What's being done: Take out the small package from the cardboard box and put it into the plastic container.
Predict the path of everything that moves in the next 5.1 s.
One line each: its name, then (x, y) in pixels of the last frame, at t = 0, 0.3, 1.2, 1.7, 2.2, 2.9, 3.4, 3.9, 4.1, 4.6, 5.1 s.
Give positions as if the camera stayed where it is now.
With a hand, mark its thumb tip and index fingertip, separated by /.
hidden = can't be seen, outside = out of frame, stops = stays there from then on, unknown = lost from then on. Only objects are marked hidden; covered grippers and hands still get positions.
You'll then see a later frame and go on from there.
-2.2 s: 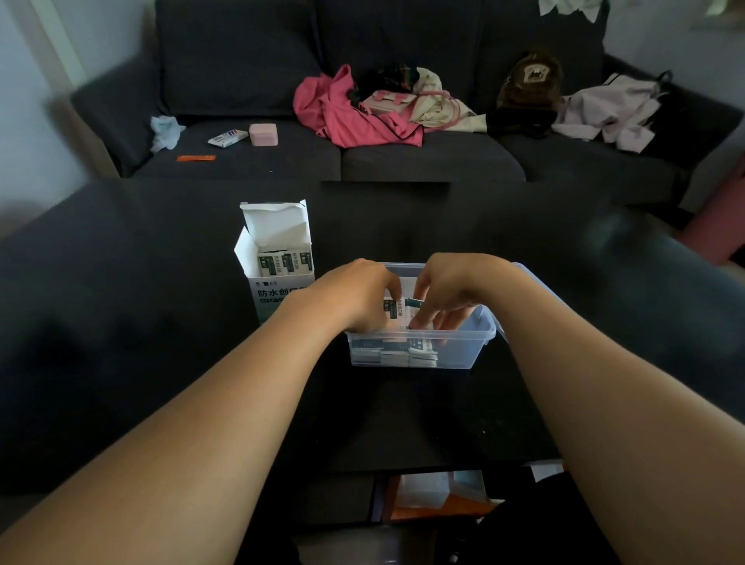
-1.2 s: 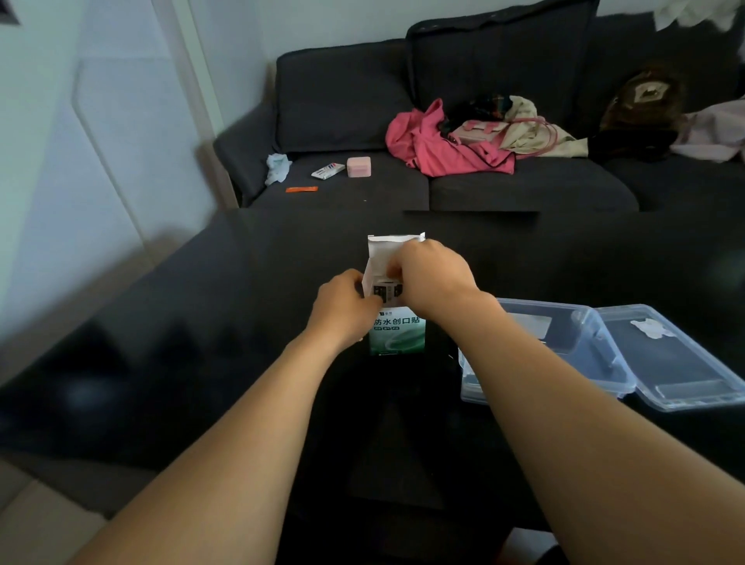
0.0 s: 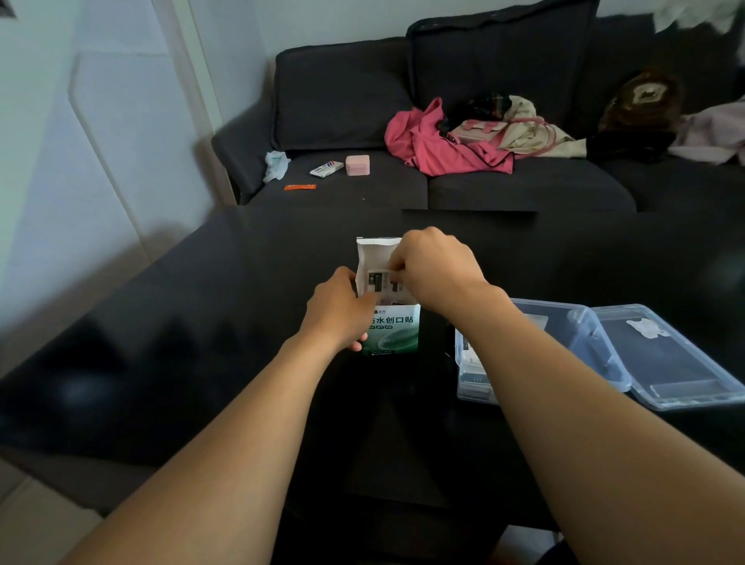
small bunch of wrapped bandages: (387, 285) (407, 243) (569, 269) (552, 279) (552, 279) (599, 328) (579, 357) (571, 365) (570, 366) (573, 372) hidden
left hand: (369, 286)/(365, 287) (372, 286)/(359, 282) (497, 253)/(520, 262) (564, 247)/(573, 276) (518, 234)/(559, 288) (544, 316)/(557, 325) (529, 350)/(543, 365) (533, 352)/(539, 370) (534, 353)/(537, 368) (523, 293)/(531, 293) (386, 353)/(367, 271)
right hand: (408, 271)/(393, 270) (425, 218)/(419, 219) (589, 250)/(576, 245) (549, 247)/(526, 236) (540, 254)/(531, 250) (585, 301)/(577, 302) (566, 349)/(556, 328) (560, 354)/(545, 326) (558, 357)/(545, 328) (523, 292)/(519, 294) (436, 299)/(385, 278)

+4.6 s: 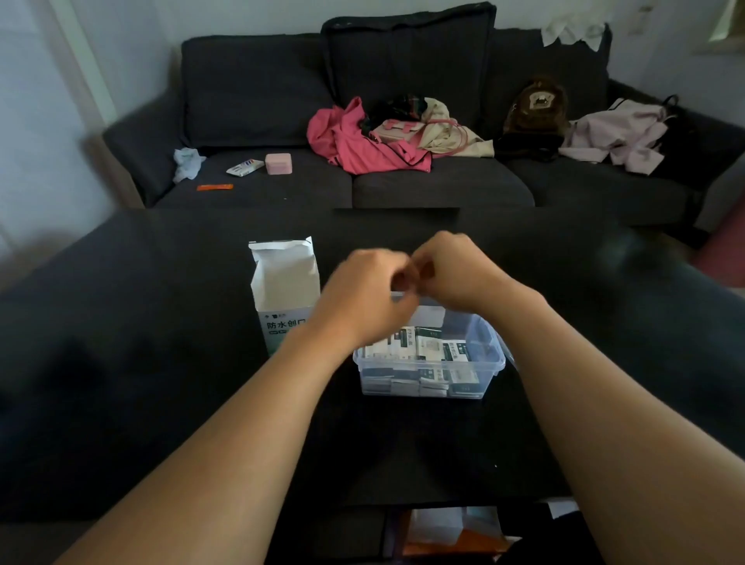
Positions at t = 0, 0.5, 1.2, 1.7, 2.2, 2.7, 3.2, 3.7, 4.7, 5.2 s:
white and green cardboard bandage box: (286, 298) (289, 305) (298, 274) (306, 279) (300, 284) (295, 284) (301, 283) (300, 286) (295, 287) (288, 289)
left hand: (409, 287)/(418, 286) (288, 357)/(269, 274) (279, 300)/(286, 254) (274, 313)/(292, 267) (278, 319)/(293, 272) (277, 322)/(290, 279) (276, 319)/(296, 276) (283, 312)/(301, 274) (283, 315)/(297, 269) (277, 332)/(279, 272)
right hand: (416, 285)/(412, 288) (330, 299)/(279, 281) (313, 335)/(269, 291) (317, 345)/(260, 302) (305, 347)/(256, 310) (317, 322)/(244, 299) (310, 331)/(257, 307) (305, 319)/(279, 299) (307, 310)/(300, 298) (310, 285)/(303, 273)

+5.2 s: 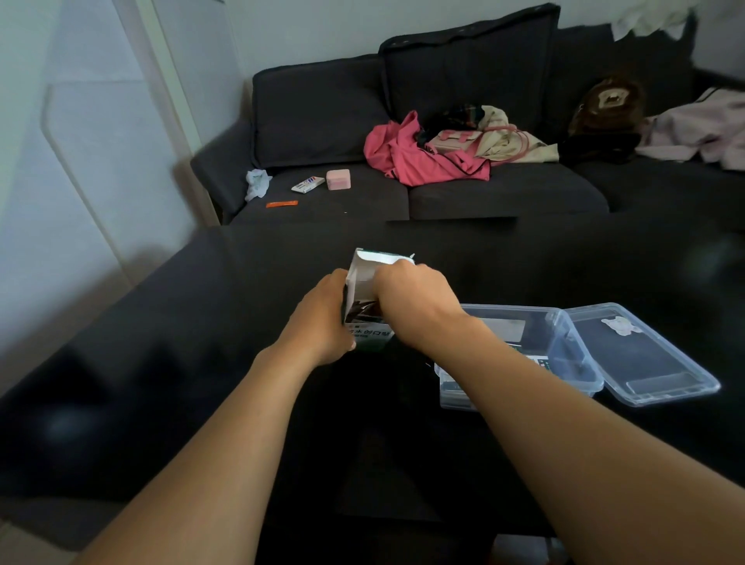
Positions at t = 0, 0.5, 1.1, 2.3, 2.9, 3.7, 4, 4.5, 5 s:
white and green cardboard bandage box: (367, 301) (358, 314) (366, 298) stops
thick stack of wrapped bandages: (365, 309) (376, 278) (421, 304) (475, 310) (453, 296) (444, 293) (450, 292) (443, 292) (437, 291)
left hand: (356, 342)/(357, 284) (353, 349)/(336, 284) (456, 336)/(424, 280) (476, 280)/(522, 307) (448, 259)/(497, 286) (488, 289)/(480, 292) (491, 284)/(481, 285) (455, 270)/(479, 291) (460, 279)/(475, 289)
right hand: (391, 297)/(383, 285) (385, 263)/(389, 260) (427, 308)/(420, 313) (476, 270)/(463, 268) (469, 274)/(463, 241) (456, 277)/(452, 265) (463, 275)/(463, 260) (467, 270)/(464, 261) (477, 263)/(460, 264)

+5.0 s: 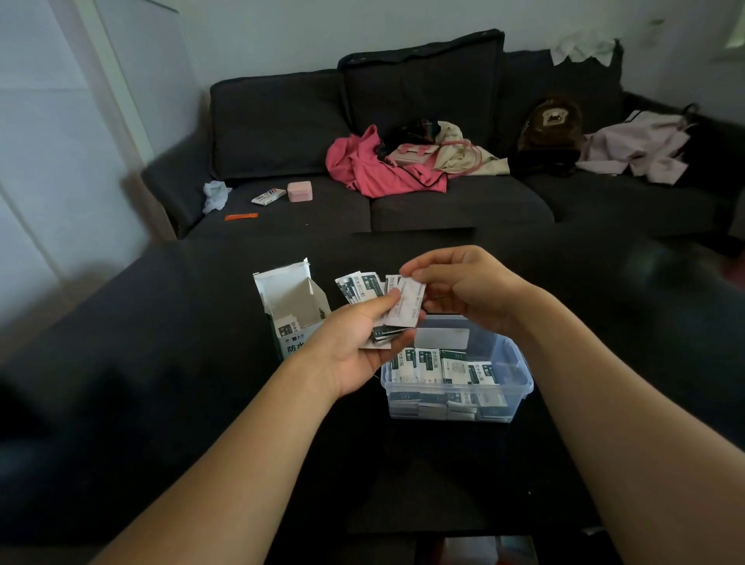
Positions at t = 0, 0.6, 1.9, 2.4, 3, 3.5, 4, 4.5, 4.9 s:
thick stack of wrapped bandages: (382, 305) (386, 310) (406, 304) (424, 305) (451, 315) (501, 347) (493, 361) (483, 365) (476, 365)
left hand: (401, 293)/(417, 301) (398, 303)/(416, 310) (415, 309)/(429, 322) (443, 303)/(451, 323) (472, 345)/(467, 340) (479, 386)/(465, 347) (466, 421)/(463, 379) (470, 421)/(467, 376) (464, 421)/(468, 372)
right hand: (418, 277)/(402, 278) (429, 294)/(420, 298) (394, 267)/(379, 276) (407, 259)/(411, 295) (443, 327)/(431, 320) (495, 345)/(493, 340) (489, 375)/(482, 365) (488, 377)/(465, 350) (486, 378)/(457, 344)

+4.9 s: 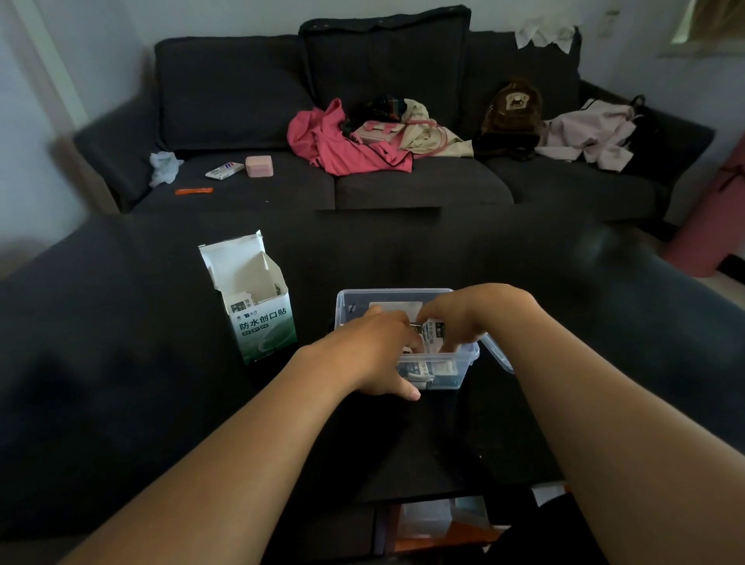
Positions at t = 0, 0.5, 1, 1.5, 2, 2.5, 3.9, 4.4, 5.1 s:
white and green cardboard bandage box: (253, 301) (253, 301) (253, 301) (241, 301) (222, 278) (252, 283) (276, 277) (265, 273) (258, 273)
left hand: (421, 393)/(426, 346) (421, 386)/(422, 342) (286, 260)/(288, 229) (251, 345)/(238, 292) (228, 300)/(227, 253) (245, 307)/(254, 269) (246, 302)/(269, 254) (246, 285)/(257, 249) (242, 288)/(252, 245)
right hand: (443, 351)/(417, 320) (436, 351)/(421, 320) (357, 272)/(354, 274) (268, 292)/(248, 277) (268, 321)/(239, 275) (276, 337)/(259, 301) (298, 332)/(291, 315) (293, 324)/(278, 295) (295, 323)/(282, 298)

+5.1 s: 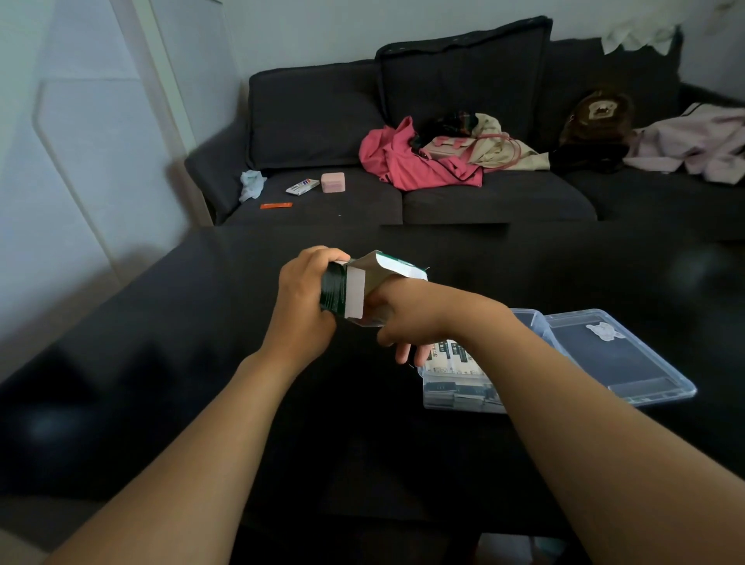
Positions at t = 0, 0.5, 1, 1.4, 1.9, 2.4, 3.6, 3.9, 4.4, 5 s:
white and green cardboard bandage box: (361, 288) (360, 287) (366, 298) (368, 296) (366, 296) (349, 282) (325, 302) stops
small stack of wrapped bandages: hidden hidden hidden hidden hidden (358, 296) (404, 287) (399, 294) (447, 298) (503, 296)
left hand: (332, 299)/(344, 260) (332, 300)/(345, 263) (339, 313)/(354, 274) (341, 315)/(358, 271) (337, 315)/(355, 273) (330, 301)/(331, 252) (286, 309)/(267, 270) (374, 241)/(406, 274) (440, 285)/(470, 298) (478, 257)/(506, 285)
right hand: (382, 336)/(367, 310) (389, 319)/(351, 295) (390, 338)/(372, 318) (374, 321)/(360, 302) (388, 315)/(373, 294) (367, 295)/(352, 274) (422, 275)/(415, 281) (411, 277)/(405, 288) (459, 275)/(438, 253) (510, 270)/(492, 268)

